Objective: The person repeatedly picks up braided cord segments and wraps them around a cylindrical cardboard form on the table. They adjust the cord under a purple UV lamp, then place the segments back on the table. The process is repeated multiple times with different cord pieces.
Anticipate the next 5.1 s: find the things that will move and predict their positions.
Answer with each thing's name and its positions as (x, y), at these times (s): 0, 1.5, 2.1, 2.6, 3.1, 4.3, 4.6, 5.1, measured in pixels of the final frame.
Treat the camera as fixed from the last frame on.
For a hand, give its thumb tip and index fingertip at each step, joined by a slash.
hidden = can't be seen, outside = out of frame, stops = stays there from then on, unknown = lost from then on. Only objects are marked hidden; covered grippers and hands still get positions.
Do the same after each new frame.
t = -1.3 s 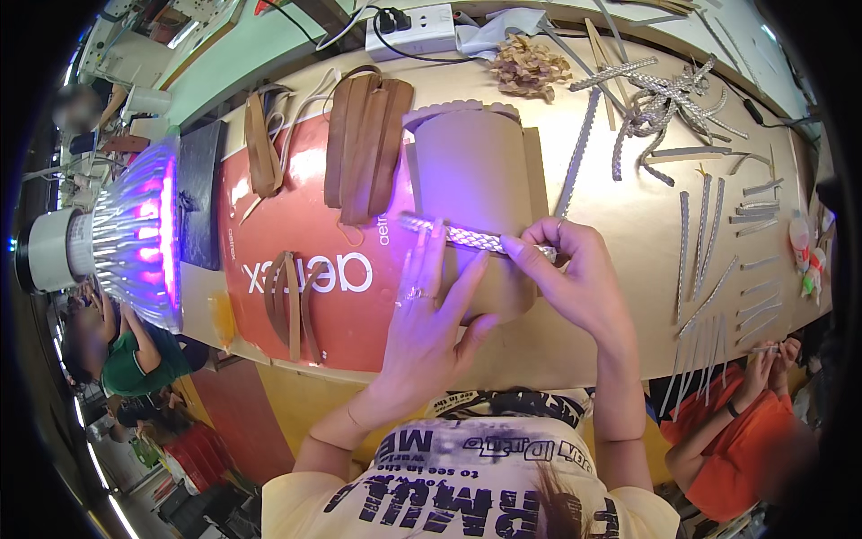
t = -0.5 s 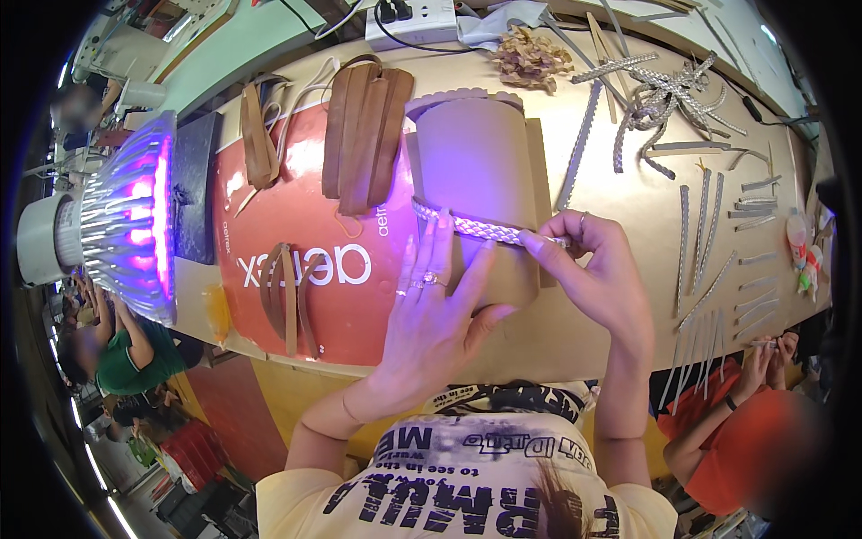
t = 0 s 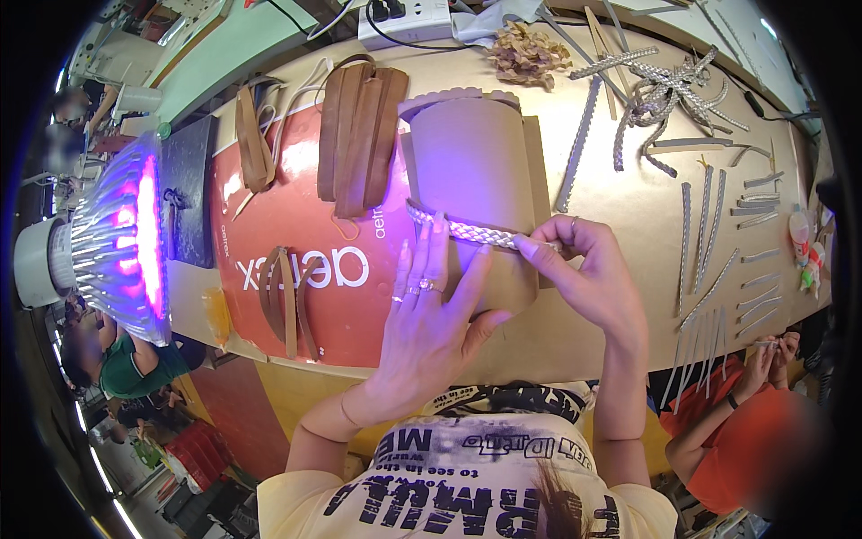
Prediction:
silver braided strap with brown backing: (478, 234) (468, 234) (465, 249) (474, 243) (479, 256) (313, 294) (305, 305) (304, 308)
left hand: (502, 317)/(482, 245) (514, 315)/(501, 246) (523, 337)/(512, 259) (472, 314)/(434, 236) (475, 310)/(418, 238) (311, 285)/(317, 276) (279, 297)/(271, 285) (708, 475)/(728, 501)
right hand: (520, 247)/(530, 258) (528, 245)/(524, 257) (559, 240)/(571, 237) (448, 328)/(468, 242) (459, 324)/(527, 227) (615, 268)/(628, 243) (676, 249)/(686, 240) (715, 215)/(722, 213)

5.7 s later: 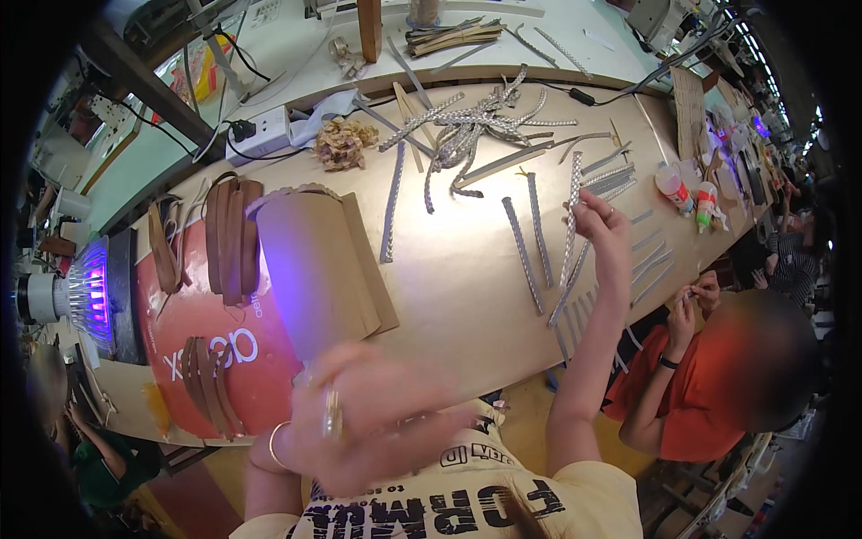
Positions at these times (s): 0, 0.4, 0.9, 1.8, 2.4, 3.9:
silver braided cord segment: (571, 220) (492, 237) (482, 241) (220, 266) (224, 304) (463, 262)
left hand: (438, 412)/(463, 390) (443, 346)/(447, 301) (429, 337)/(440, 310) (212, 325)/(228, 311) (217, 378)/(226, 362) (382, 130)/(388, 120)
right hand: (574, 208)/(574, 191) (498, 241)/(509, 193) (500, 225)/(545, 179) (268, 249)/(270, 214) (222, 279)/(217, 271) (443, 232)/(441, 235)

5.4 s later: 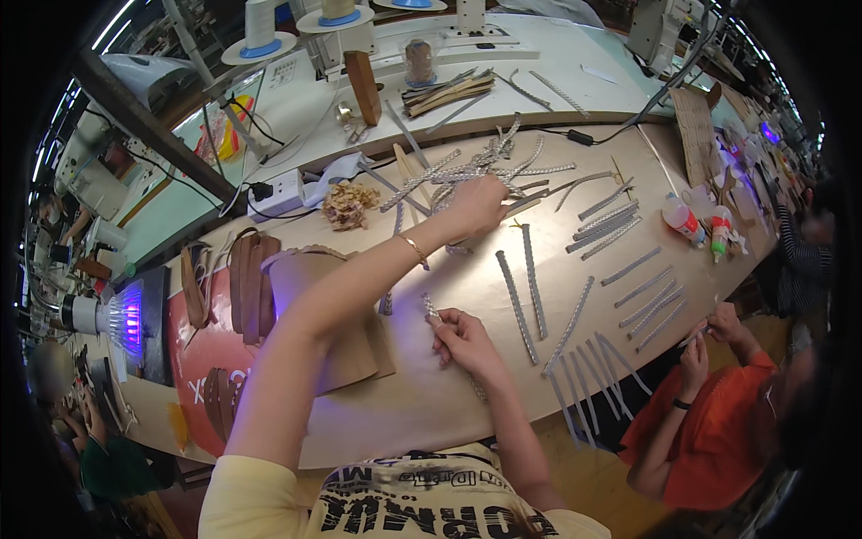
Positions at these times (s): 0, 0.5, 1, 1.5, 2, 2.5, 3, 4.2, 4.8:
silver braided cord segment: (454, 344) (444, 346) (473, 369) (534, 410) (479, 389) (451, 385) (439, 378) (402, 296) (330, 327)
brown leather strip: hidden hidden hidden hidden hidden (284, 281) (275, 295) (343, 324) (330, 330)
left hand: (503, 207)/(499, 201) (519, 213)/(515, 203) (553, 259)/(553, 254) (547, 317)/(549, 315) (291, 287)/(298, 273) (290, 236)/(286, 229) (283, 262)/(281, 259) (300, 328)/(290, 309) (299, 338)/(289, 313)
right hand: (432, 320)/(429, 322) (425, 320)/(423, 321) (468, 339)/(454, 345) (537, 371)/(533, 377) (472, 361)/(461, 373) (444, 353)/(436, 365) (432, 346)/(425, 359) (390, 281)/(399, 298) (315, 330)/(327, 333)

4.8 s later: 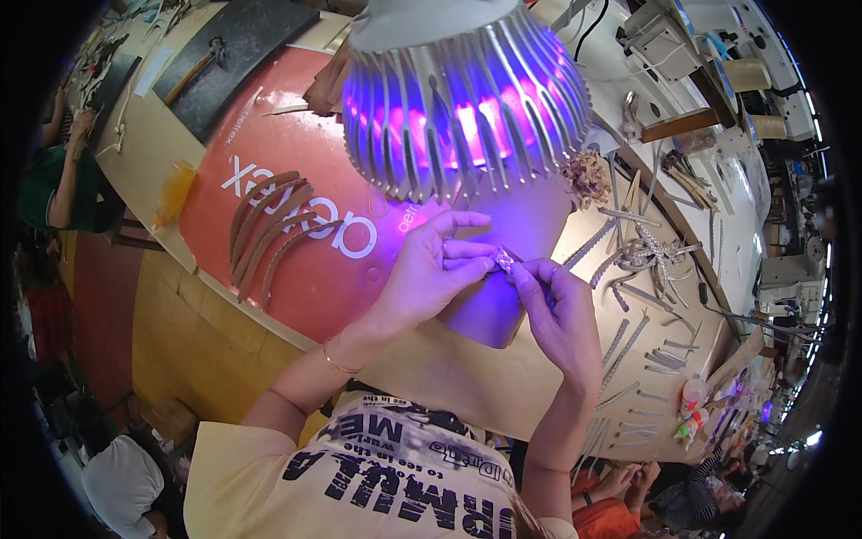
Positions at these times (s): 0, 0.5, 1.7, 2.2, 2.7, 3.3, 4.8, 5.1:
silver braided cord segment: (536, 286) (533, 282) (529, 279) (528, 278) (530, 276) (522, 269) (527, 281) (523, 280)
brown leather strip: (533, 288) (530, 285) (527, 281) (526, 281) (528, 280) (519, 273) (525, 285) (521, 285)
left hand: (490, 262)/(487, 220) (484, 260)/(482, 220) (482, 256)/(481, 220) (484, 256)/(482, 219) (480, 244)/(471, 212) (475, 241)/(453, 228) (489, 291)/(504, 253) (487, 289)/(502, 253)
right hand: (518, 273)/(515, 279) (514, 267)/(509, 275) (512, 266)/(510, 276) (513, 264)/(511, 276) (507, 259)/(507, 270) (522, 264)/(544, 253) (535, 284)/(541, 294) (533, 285)/(534, 296)

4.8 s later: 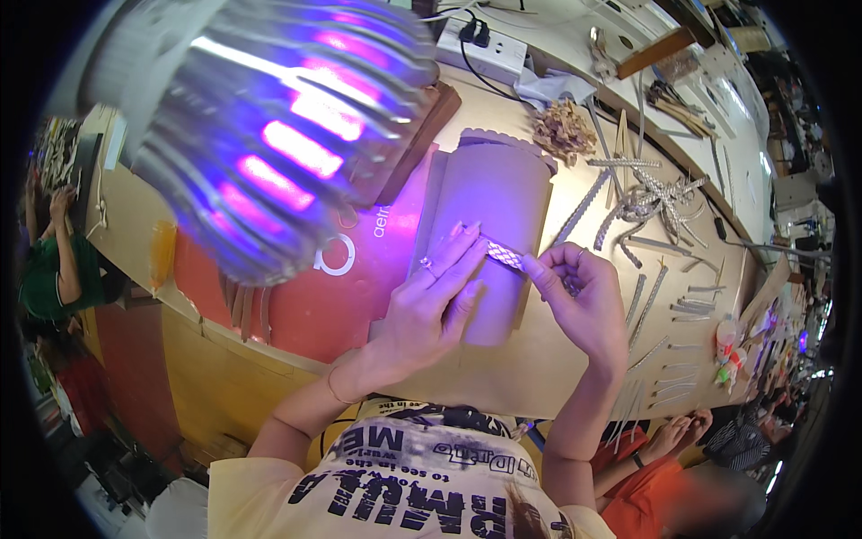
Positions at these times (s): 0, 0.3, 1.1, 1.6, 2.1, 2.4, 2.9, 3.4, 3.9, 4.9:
silver braided cord segment: (516, 263) (512, 263) (476, 265) (482, 261) (487, 260) (486, 255) (499, 264) (497, 266) (494, 266) (475, 272)
brown leather strip: (515, 268) (511, 269) (475, 271) (481, 267) (486, 265) (486, 259) (498, 268) (497, 268) (494, 268) (474, 274)
left hand: (476, 284)/(483, 240) (473, 281)/(480, 241) (452, 300)/(459, 258) (475, 320)/(478, 270) (480, 317)/(487, 267) (484, 318)/(487, 269) (484, 324)/(488, 271) (483, 332)/(488, 277) (479, 333)/(486, 275) (464, 328)/(478, 274)
right hand: (526, 264)/(537, 272) (525, 266)/(530, 275) (499, 254)/(517, 270) (507, 260)/(522, 266) (499, 257)/(522, 262) (490, 251)/(519, 252) (528, 271)/(542, 281) (525, 275)/(534, 281) (516, 276)/(524, 282) (499, 281)/(502, 301)

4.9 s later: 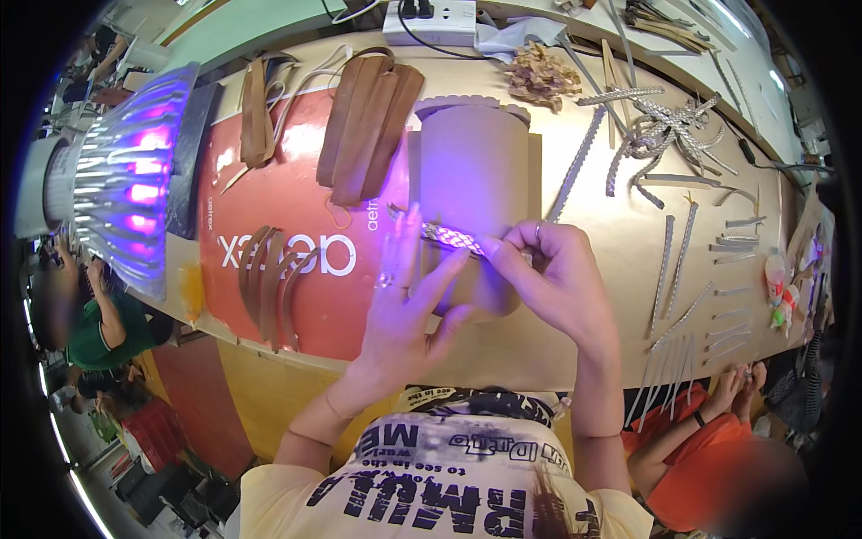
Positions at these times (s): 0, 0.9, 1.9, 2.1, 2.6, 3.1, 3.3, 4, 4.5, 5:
silver braided cord segment: (465, 241) (479, 238) (475, 241) (474, 242) (471, 236) (467, 236) (475, 237) (475, 246) (482, 237) (474, 226)
brown leather strip: (465, 244) (479, 241) (475, 244) (474, 245) (471, 240) (467, 240) (475, 242) (475, 250) (483, 242) (476, 229)
left hand: (465, 302)/(464, 243) (479, 310)/(482, 251) (478, 315)/(479, 252) (478, 316)/(479, 254) (477, 308)/(472, 249) (507, 328)/(501, 255) (514, 337)/(504, 256) (490, 326)/(445, 236) (500, 311)/(448, 229) (496, 241)/(487, 201)
right hand: (493, 246)/(504, 267) (515, 235)/(532, 253) (511, 233)/(519, 247) (509, 235)/(518, 249) (516, 223)/(538, 255) (543, 239)/(529, 252) (564, 221)/(558, 240) (483, 312)/(503, 229) (500, 273)/(537, 218) (591, 261)/(619, 232)

